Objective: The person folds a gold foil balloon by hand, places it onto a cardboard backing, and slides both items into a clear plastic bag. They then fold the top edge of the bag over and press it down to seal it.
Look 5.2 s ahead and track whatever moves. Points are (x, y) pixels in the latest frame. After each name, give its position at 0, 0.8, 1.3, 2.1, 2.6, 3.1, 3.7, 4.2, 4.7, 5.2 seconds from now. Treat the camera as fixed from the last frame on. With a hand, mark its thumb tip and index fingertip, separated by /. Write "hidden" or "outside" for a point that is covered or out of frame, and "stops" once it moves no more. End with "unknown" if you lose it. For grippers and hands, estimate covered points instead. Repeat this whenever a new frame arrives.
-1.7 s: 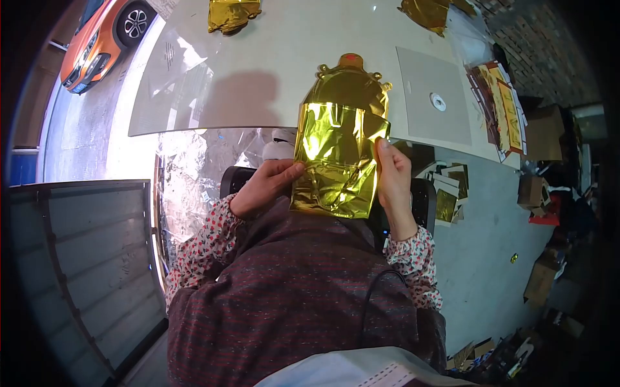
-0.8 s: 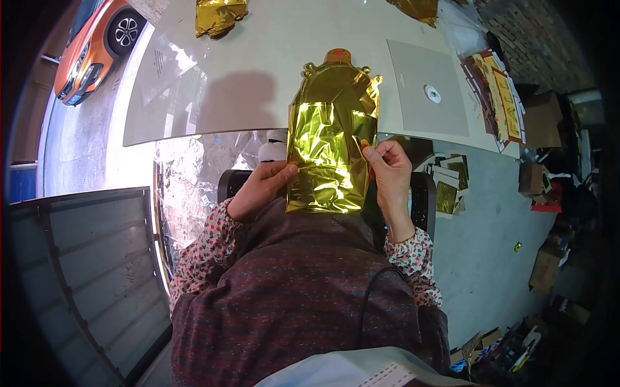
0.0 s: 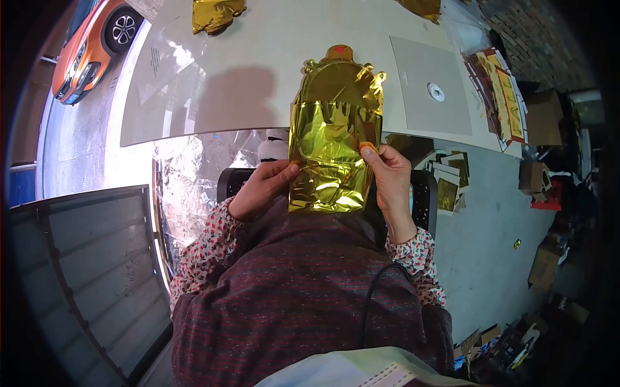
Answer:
left hand: (293, 169)/(307, 171) (293, 154)/(307, 158) (296, 145)/(306, 153) (295, 144)/(311, 149) (289, 144)/(293, 145) (286, 145)/(291, 146) (285, 145)/(293, 149) (286, 146)/(293, 147) (289, 147)/(292, 138) (291, 149)/(296, 139)
right hand: (364, 148)/(364, 154) (367, 139)/(354, 149) (365, 141)/(353, 152) (371, 152)/(364, 151) (371, 146)/(375, 145) (368, 145)/(367, 150) (369, 145)/(363, 147) (369, 144)/(378, 142) (366, 147)/(367, 141) (369, 152)/(368, 140)

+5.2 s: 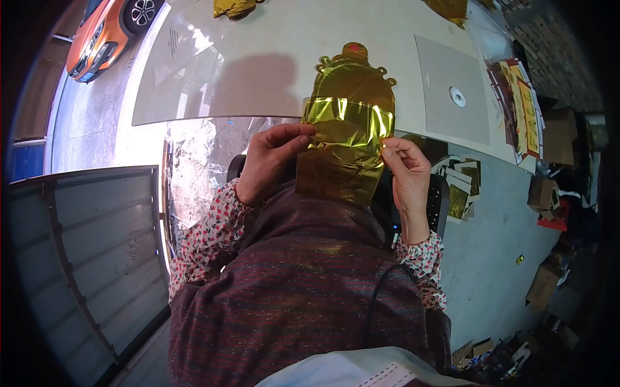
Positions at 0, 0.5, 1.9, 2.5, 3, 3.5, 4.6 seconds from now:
gold foil balloon: (348, 129) (344, 144) (336, 116) (336, 112) (330, 111) (338, 116) (338, 112)
left hand: (304, 140)/(311, 131) (300, 179)/(304, 161) (299, 86)/(305, 76) (306, 77)/(309, 70) stops
right hand: (384, 151)/(384, 139) (382, 188)/(387, 165) (381, 98)/(380, 89) (373, 100)/(382, 69) (336, 138)/(348, 91) (360, 68)/(356, 70) (372, 96)/(371, 66)

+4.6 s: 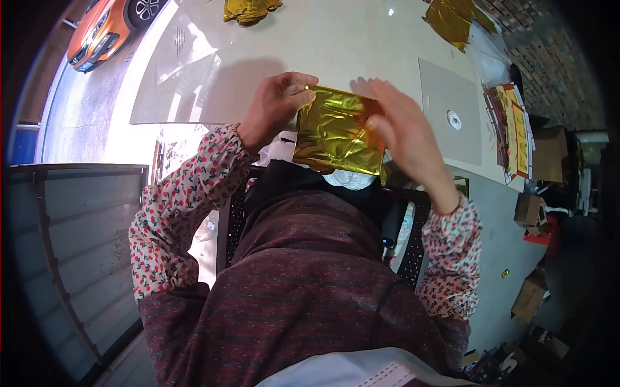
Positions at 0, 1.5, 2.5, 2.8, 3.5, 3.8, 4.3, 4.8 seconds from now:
gold foil balloon: (339, 131) (332, 115) (340, 113) (349, 82) (378, 120) (376, 128) stops
left hand: (313, 93)/(315, 84) (301, 65)/(306, 46) (336, 66)/(324, 69) (292, 35)/(327, 50) (330, 103)/(357, 55) (347, 116)/(371, 93) (342, 131)/(367, 118) (328, 135)/(349, 130)
right hand: (374, 117)/(374, 88) (341, 91)/(339, 95) (350, 96)/(348, 92) (379, 69)/(370, 67) (408, 104)/(381, 92) (402, 103)/(374, 92) (405, 111)/(376, 99) (399, 115)/(373, 108)

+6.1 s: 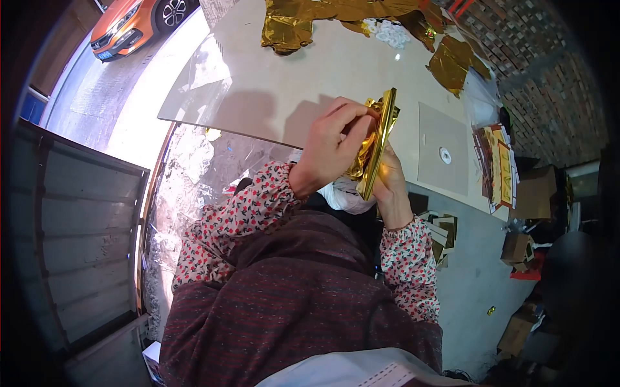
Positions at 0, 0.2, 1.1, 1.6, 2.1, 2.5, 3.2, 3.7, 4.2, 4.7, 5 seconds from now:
gold foil balloon: (376, 143) (372, 144) (384, 142) (452, 150) (441, 149) (438, 148) (436, 150) (430, 142) (368, 130) (371, 132) (372, 134)
gray cardboard backing: (443, 149) (443, 149) (443, 149) (443, 149) (443, 149) (443, 149) (443, 149) (448, 147) (378, 131) stops
left hand: (367, 127)/(370, 116) (361, 125)/(369, 114) (380, 130)/(380, 125) (449, 132)/(439, 131) (430, 126)/(423, 127) (430, 126)/(423, 122) (438, 126)/(430, 116) (399, 184)/(411, 178) (344, 157)/(360, 107) (345, 155)/(360, 99) (346, 153)/(363, 99)
right hand: (380, 138)/(368, 128) (379, 139)/(367, 128) (400, 138)/(392, 133) (460, 147)/(456, 147) (455, 149)/(461, 143) (450, 149)/(460, 132) (435, 154)/(447, 133) (423, 150)/(440, 131) (356, 138)/(381, 115) (372, 150)/(392, 122) (376, 155)/(391, 128)

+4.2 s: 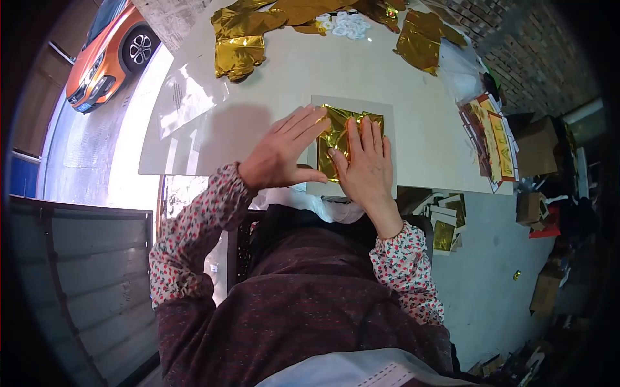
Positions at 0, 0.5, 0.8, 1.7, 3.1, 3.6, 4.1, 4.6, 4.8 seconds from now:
left hand: (322, 177)/(326, 121) (325, 173)/(327, 111) (326, 171)/(330, 109) (333, 183)/(349, 134) (330, 183)/(345, 136) (332, 181)/(348, 135) (332, 181)/(350, 135) (322, 183)/(338, 156) (322, 190)/(337, 173)
right hand: (333, 151)/(355, 120) (351, 160)/(367, 126) (358, 165)/(368, 132) (381, 111)/(380, 107) (364, 117)/(366, 117) (369, 112)/(370, 109) (345, 152)/(358, 114) (346, 153)/(360, 114) unknown

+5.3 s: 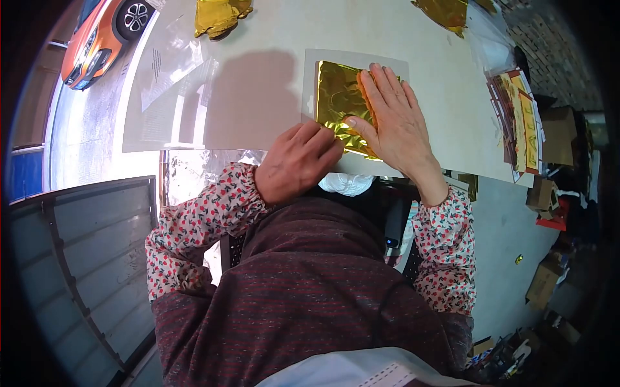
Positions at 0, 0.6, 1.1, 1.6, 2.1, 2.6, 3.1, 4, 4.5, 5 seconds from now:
left hand: (327, 163)/(339, 145) (321, 184)/(330, 153) (325, 187)/(335, 156) (323, 188)/(334, 154) (324, 176)/(327, 156) (315, 168)/(327, 149) (317, 168)/(329, 146) (312, 165)/(328, 149) (317, 165)/(330, 149) (322, 179)/(328, 156)

